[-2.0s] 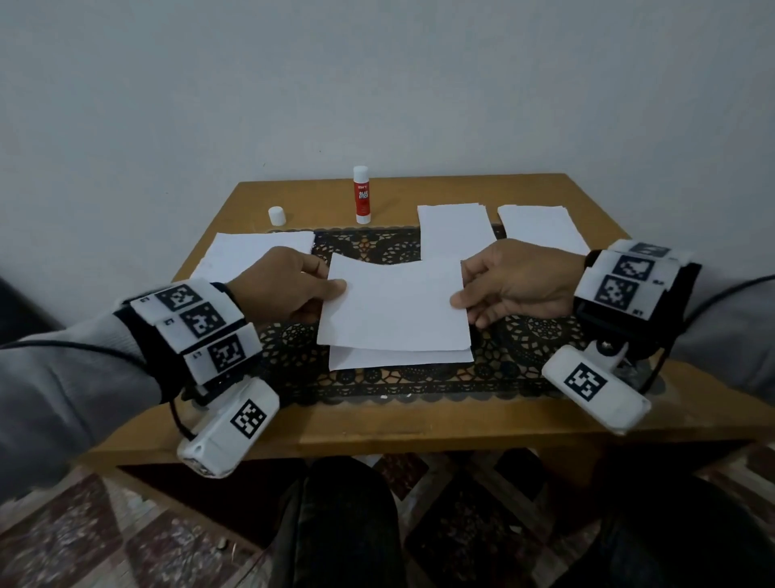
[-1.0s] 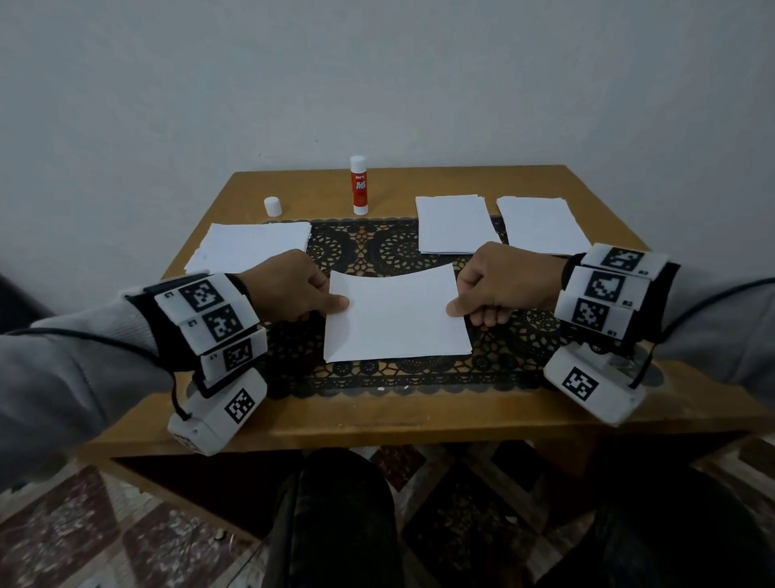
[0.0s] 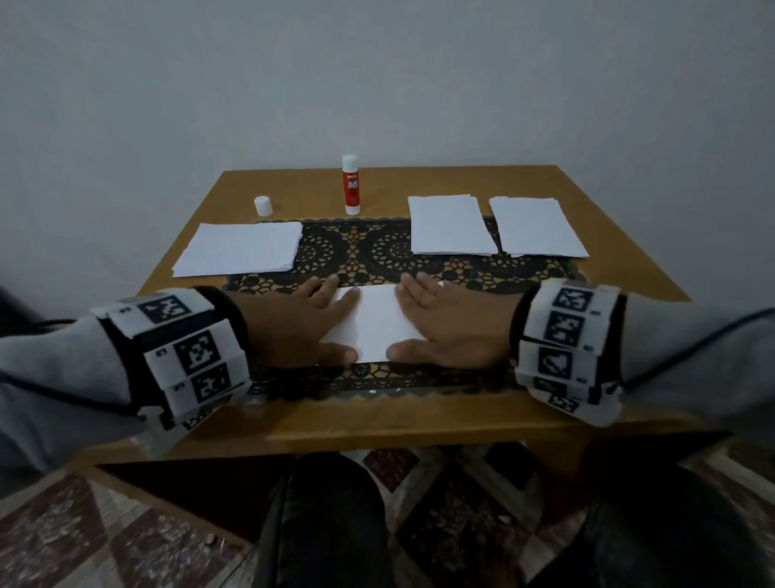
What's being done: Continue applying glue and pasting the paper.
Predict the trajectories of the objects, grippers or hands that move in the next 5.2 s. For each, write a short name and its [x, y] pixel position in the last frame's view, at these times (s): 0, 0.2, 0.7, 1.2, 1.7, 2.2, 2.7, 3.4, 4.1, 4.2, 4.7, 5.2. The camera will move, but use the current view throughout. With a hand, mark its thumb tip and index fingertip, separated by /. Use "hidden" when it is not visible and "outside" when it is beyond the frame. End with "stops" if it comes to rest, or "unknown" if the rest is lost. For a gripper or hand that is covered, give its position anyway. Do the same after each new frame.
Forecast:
left hand: [356, 357]/[357, 289] [357, 358]/[358, 290] [382, 343]/[376, 272] [369, 334]/[369, 277] [344, 309]/[355, 261] [368, 347]/[371, 275] [349, 349]/[369, 272] [347, 364]/[367, 274] [348, 367]/[366, 275] [349, 366]/[367, 276] stops
right hand: [388, 353]/[399, 288] [382, 383]/[386, 306] [399, 345]/[404, 272] [396, 340]/[397, 279] [407, 320]/[412, 270] [401, 351]/[406, 275] [417, 341]/[399, 276] [409, 338]/[399, 275] [407, 340]/[400, 274] [407, 339]/[399, 275] [405, 346]/[398, 275] [405, 348]/[398, 275]

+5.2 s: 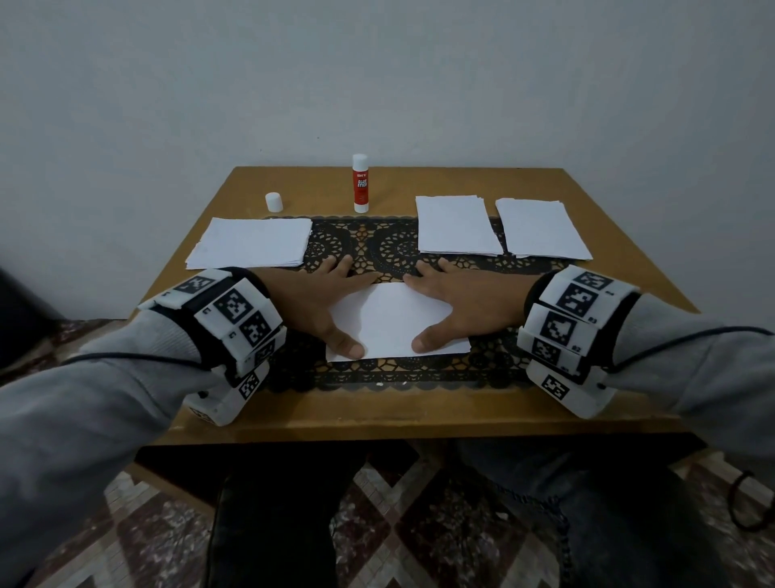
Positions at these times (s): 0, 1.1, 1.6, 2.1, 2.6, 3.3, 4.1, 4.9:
white paper sheet: [395, 320] [389, 318] [395, 316] [391, 319] [391, 320] [375, 279] [253, 207] [248, 240]
left hand: [360, 355]/[375, 272] [354, 344]/[351, 287] [387, 417]/[380, 339] [376, 344]/[374, 282] [352, 303]/[350, 274] [304, 245]/[312, 257] [193, 218]/[193, 217] [191, 245]/[195, 243]
right hand: [411, 343]/[405, 272] [418, 349]/[428, 284] [422, 422]/[419, 331] [406, 341]/[407, 286] [422, 330]/[440, 289] [428, 287]/[460, 284] [307, 222]/[312, 241] [304, 238]/[315, 250]

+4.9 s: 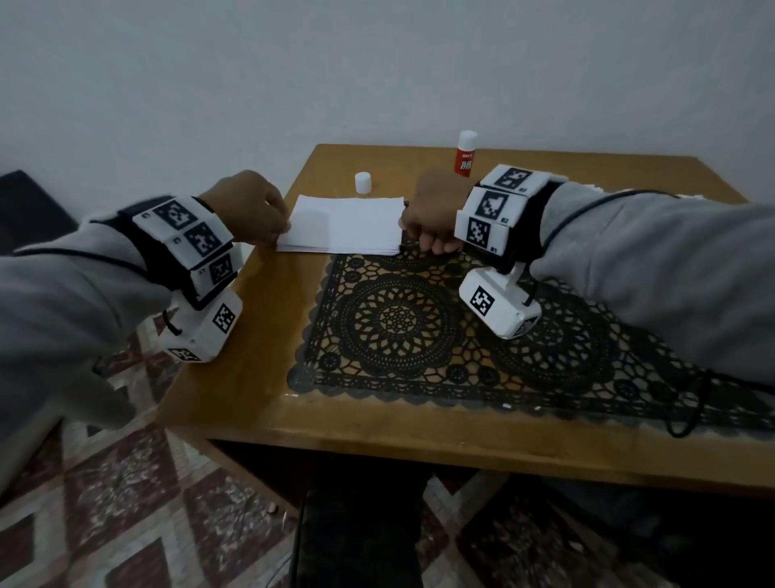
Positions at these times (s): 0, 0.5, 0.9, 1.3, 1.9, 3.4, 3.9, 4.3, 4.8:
white paper sheet: [564, 217] [564, 217] [564, 217] [564, 217] [567, 218] [495, 303] [483, 315] [497, 321] [492, 313]
red and white glue stick: [465, 156] [465, 156] [465, 156] [465, 156] [465, 156] [465, 156] [465, 156] [463, 165] [495, 173]
left hand: [283, 225]/[285, 224] [479, 193]/[484, 199] [576, 243]/[571, 219] [577, 240]/[571, 232] [570, 229]/[557, 225] [440, 274]/[470, 288] [411, 269]/[453, 289] stops
right hand: [404, 225]/[415, 239] [608, 216]/[634, 229] [657, 210]/[678, 234] [659, 212]/[672, 232] [654, 217]/[658, 236] [639, 237]/[629, 254] [576, 184]/[566, 190] [443, 183]/[469, 173] [486, 196]/[496, 189]

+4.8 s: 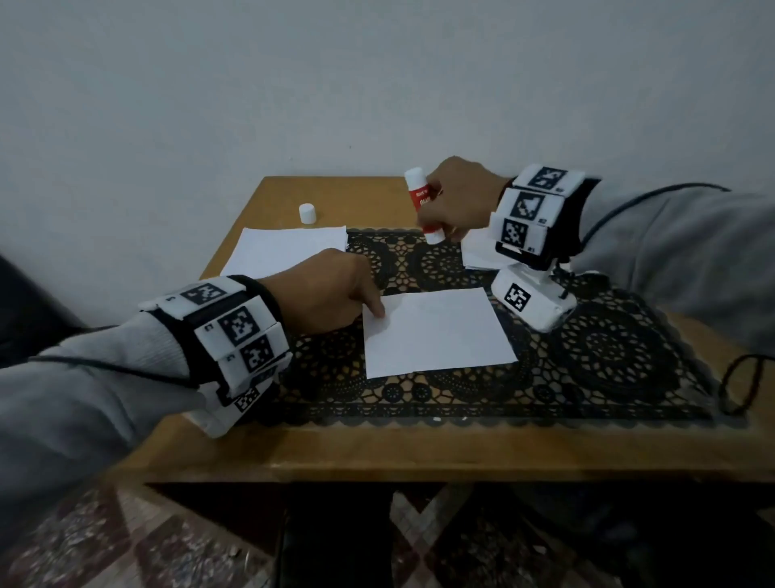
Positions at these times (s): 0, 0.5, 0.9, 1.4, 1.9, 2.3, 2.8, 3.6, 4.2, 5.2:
red and white glue stick: [423, 204] [403, 265] [385, 280] [414, 281] [472, 276] [496, 264] [481, 272] [502, 314] [536, 303] [539, 311]
left hand: [349, 300]/[389, 313] [439, 401]/[452, 337] [443, 410]/[454, 337] [448, 411]/[455, 338] [448, 377]/[449, 329] [426, 360]/[449, 329] [427, 360]/[443, 328] [433, 361]/[449, 330] [426, 361]/[418, 294] [420, 325]/[480, 264]
right hand: [416, 224]/[426, 218] [390, 258]/[404, 258] [369, 279]/[386, 275] [400, 273]/[414, 270] [457, 270]/[472, 268] [480, 252]/[499, 251] [464, 272]/[478, 269] [479, 321]/[497, 315] [516, 285]/[541, 298] [518, 296]/[543, 309]

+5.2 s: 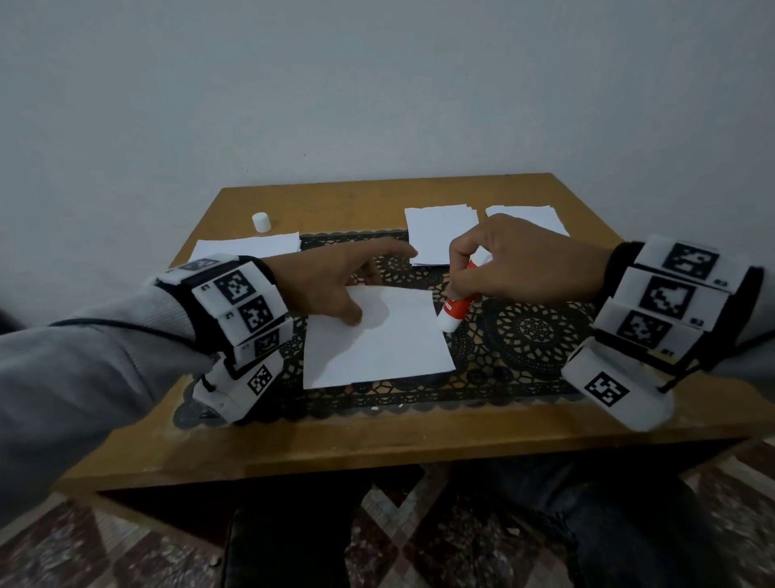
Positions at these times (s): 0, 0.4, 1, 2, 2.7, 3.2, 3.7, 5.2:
white paper sheet: [375, 336] [351, 322] [349, 326] [332, 330] [334, 301] [363, 332] [366, 319] [375, 325]
red and white glue stick: [460, 299] [442, 303] [405, 269] [364, 332] [386, 294] [440, 267] [437, 269] [428, 311]
left hand: [361, 321]/[414, 260] [336, 308]/[368, 292] [352, 335]/[358, 301] [354, 304]/[374, 277] [341, 269]/[354, 268] [338, 288]/[330, 292] [326, 304]/[332, 303] [358, 320]/[336, 322]
right hand: [441, 287]/[463, 297] [423, 287]/[441, 296] [390, 261]/[405, 264] [343, 329]/[360, 325] [366, 276]/[386, 287] [425, 249]/[442, 261] [422, 255]/[443, 265] [408, 306]/[429, 306]

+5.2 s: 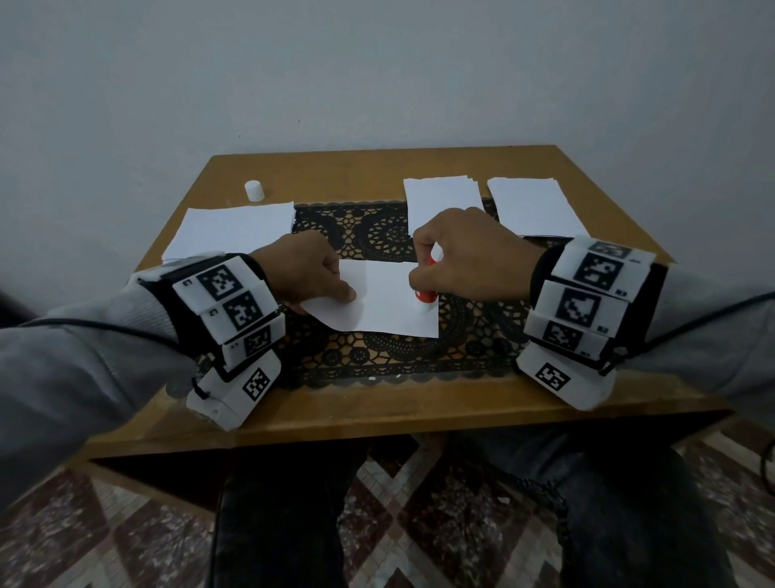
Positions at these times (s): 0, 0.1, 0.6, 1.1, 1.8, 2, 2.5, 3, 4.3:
red and white glue stick: [427, 281] [428, 290] [483, 207] [518, 145] [418, 146] [386, 158] [386, 166] stops
left hand: [355, 292]/[332, 293] [354, 293]/[332, 293] [356, 292]/[334, 293] [342, 301]/[339, 284] stops
right hand: [407, 276]/[428, 276] [405, 285]/[426, 285] [484, 201]/[488, 200] [514, 164]/[511, 147] [411, 151]/[424, 136] [379, 159]/[393, 141] [383, 167]/[394, 148] [483, 194]/[490, 180] [497, 223]/[512, 218]

